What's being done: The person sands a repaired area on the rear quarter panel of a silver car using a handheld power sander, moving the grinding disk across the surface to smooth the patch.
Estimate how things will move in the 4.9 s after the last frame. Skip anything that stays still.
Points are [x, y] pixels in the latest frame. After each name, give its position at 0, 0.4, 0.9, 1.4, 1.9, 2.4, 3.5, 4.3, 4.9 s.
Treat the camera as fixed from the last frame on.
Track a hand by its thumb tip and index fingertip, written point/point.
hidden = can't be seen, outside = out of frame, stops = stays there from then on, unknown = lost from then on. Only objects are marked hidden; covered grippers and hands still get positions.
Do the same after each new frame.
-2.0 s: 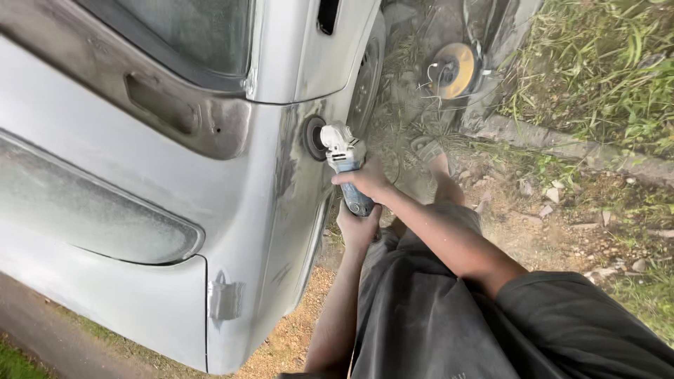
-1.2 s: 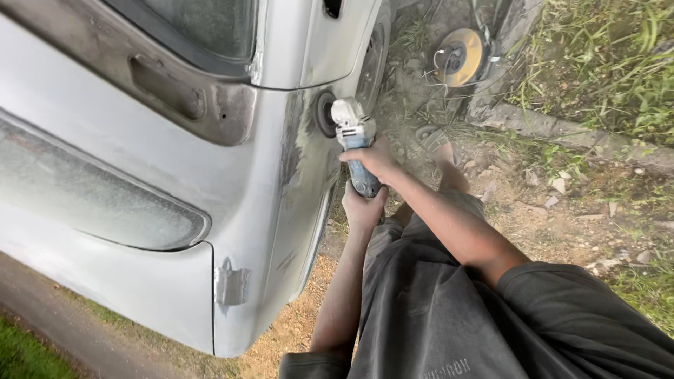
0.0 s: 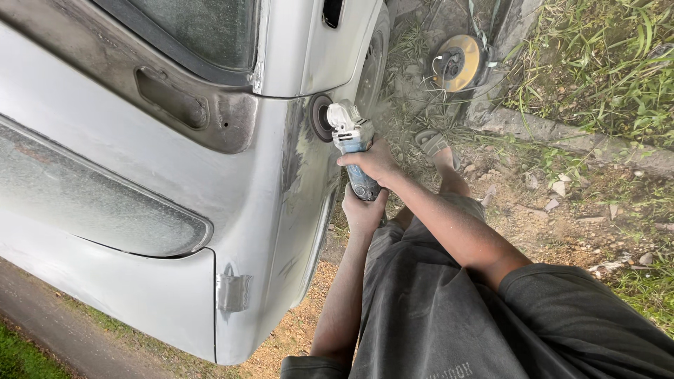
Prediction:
blue and white angle grinder: [351, 144] [351, 144] [347, 144] [345, 145] [347, 155] [347, 147] [345, 149] [353, 148] [343, 162]
right hand: [333, 161]/[347, 145] [335, 160]/[346, 142] [330, 160]/[344, 141] [329, 161]/[345, 145] [330, 171]/[342, 149] [329, 161]/[343, 139] [331, 165]/[342, 144] [333, 164]/[346, 145] [327, 179]/[343, 153]

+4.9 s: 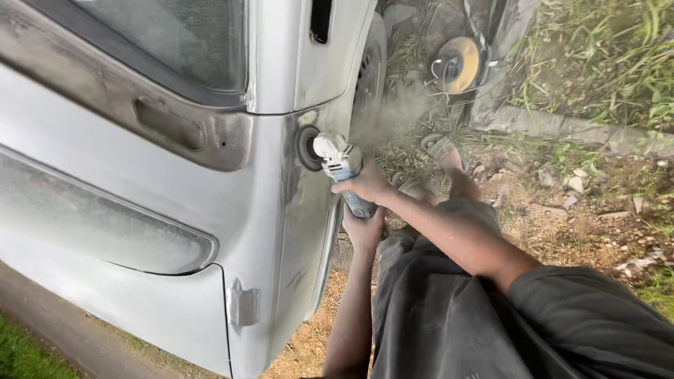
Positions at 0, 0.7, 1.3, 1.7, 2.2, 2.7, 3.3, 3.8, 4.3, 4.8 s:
blue and white angle grinder: [343, 172] [343, 165] [357, 149] [355, 147] [357, 146] [360, 149] [363, 147] [362, 148] [358, 154] [355, 147]
left hand: [387, 200]/[360, 195] [387, 192]/[362, 194] [395, 189]/[373, 191] [394, 182]/[376, 188] [392, 185]/[373, 190] [397, 189]/[378, 192] [400, 186]/[381, 190] [403, 184]/[384, 188] [402, 185]/[381, 190] [399, 179]/[379, 183]
right hand: [327, 190]/[342, 163] [328, 189]/[340, 164] [336, 175]/[349, 156] [339, 172]/[351, 146] [340, 169]/[351, 155] [345, 172]/[354, 157] [345, 170]/[360, 149] [345, 171]/[356, 152] [344, 179]/[353, 155] [342, 174]/[355, 144]

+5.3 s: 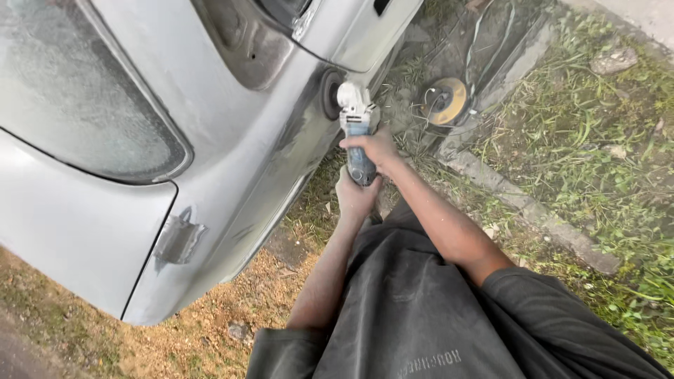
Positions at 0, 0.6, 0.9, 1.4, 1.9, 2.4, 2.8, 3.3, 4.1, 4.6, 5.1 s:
blue and white angle grinder: [357, 127] [354, 134] [359, 132] [357, 133] [358, 134] [361, 143] [352, 147] [354, 142] [351, 147] [355, 136] [348, 152]
left hand: [379, 176]/[357, 173] [383, 175]/[365, 172] [383, 177]/[362, 176] [377, 179]/[355, 176] [376, 179]/[355, 177] [381, 185]/[361, 183] [379, 184]/[358, 183] [380, 181]/[359, 179] [376, 185]/[357, 182] [374, 180]/[351, 176] [368, 188]/[346, 178]
right hand: [333, 148]/[350, 131] [334, 148]/[364, 125] [336, 146]/[353, 129] [338, 149]/[351, 134] [336, 148]/[350, 137] [337, 155]/[354, 141] [335, 163]/[347, 141] [333, 157]/[350, 139] [333, 162]/[345, 145] [330, 146]/[354, 132] [324, 164]/[345, 146]

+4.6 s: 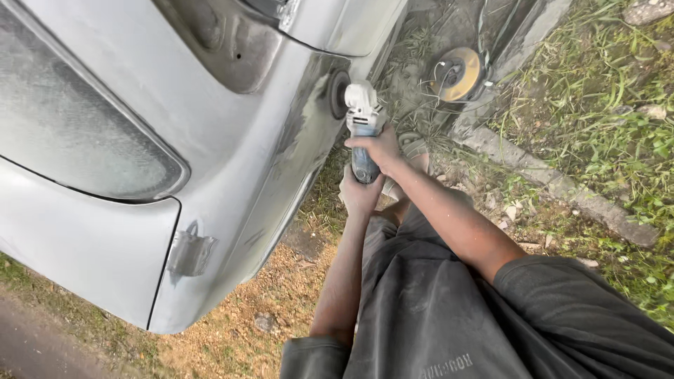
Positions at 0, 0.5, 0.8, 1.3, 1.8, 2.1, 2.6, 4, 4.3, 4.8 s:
blue and white angle grinder: [363, 127] [357, 145] [357, 137] [361, 134] [366, 133] [367, 120] [362, 125] [349, 136] [349, 143] [349, 143]
left hand: [386, 172]/[362, 170] [381, 182]/[357, 172] [381, 175]/[358, 166] [382, 172]/[358, 164] [397, 162]/[370, 155] [402, 145]/[380, 144] [398, 153]/[379, 154] [376, 201]/[357, 185] [372, 206]/[354, 191] [367, 210]/[349, 192]
right hand: [337, 141]/[362, 122] [332, 161]/[353, 139] [335, 155]/[353, 132] [341, 152]/[354, 131] [351, 159]/[364, 127] [352, 147]/[364, 110] [352, 153]/[359, 119] [327, 142]/[344, 140] [323, 151]/[344, 143] [331, 146]/[349, 142]

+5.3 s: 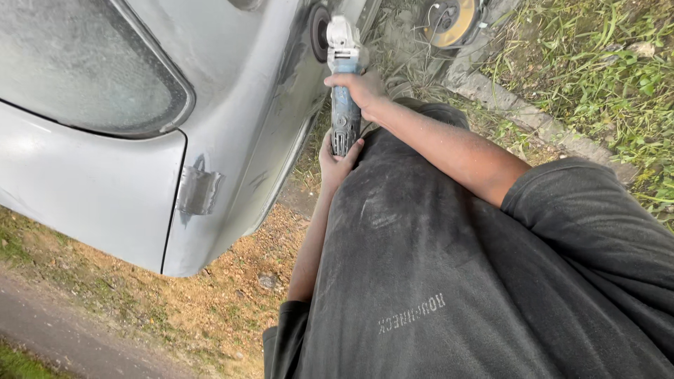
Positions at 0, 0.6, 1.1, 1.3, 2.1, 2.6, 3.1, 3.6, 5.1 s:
blue and white angle grinder: [343, 78] [343, 76] [341, 75] [336, 102] [336, 92] [332, 97] [332, 85] [337, 97] [343, 91]
left hand: [361, 139]/[348, 127] [358, 139]/[345, 129] [356, 136]/[350, 129] [368, 153]/[360, 144] [354, 153]/[346, 144] [353, 159]/[344, 155] [367, 138]/[340, 137] [359, 153]/[347, 150] [360, 143]/[352, 140]
right hand: [327, 83]/[336, 78] [327, 82]/[336, 81] [324, 78]/[333, 79] [304, 103]/[332, 84] [315, 72]/[358, 59] [317, 76]/[341, 74] [320, 58]/[345, 60] [313, 113]/[336, 110] [320, 113]/[346, 102]

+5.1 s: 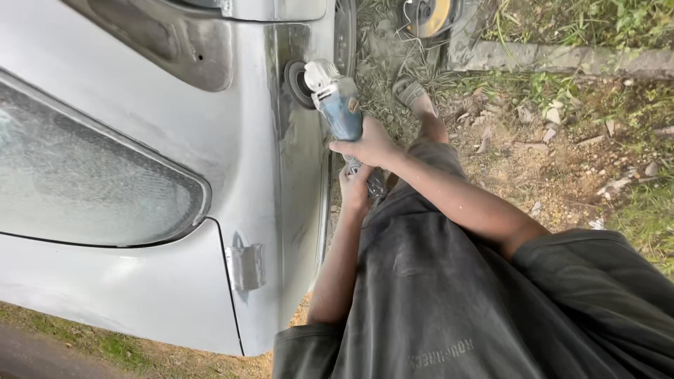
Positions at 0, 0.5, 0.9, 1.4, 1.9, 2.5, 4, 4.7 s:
blue and white angle grinder: [341, 118] [339, 116] [339, 116] [336, 94] [342, 132] [334, 124] stops
left hand: [379, 159]/[371, 160] [385, 155]/[382, 155] [374, 159]/[371, 155] [386, 133]/[369, 135] [391, 167]/[382, 163] [376, 169]/[369, 167] [377, 160]/[372, 162] [379, 165]/[375, 166]
right hand: [327, 148]/[349, 127] [330, 146]/[347, 117] [326, 149]/[349, 129] [320, 131]/[343, 107] [330, 168]/[346, 143] [317, 167]/[333, 137] [326, 157]/[344, 132] [327, 159]/[344, 132]

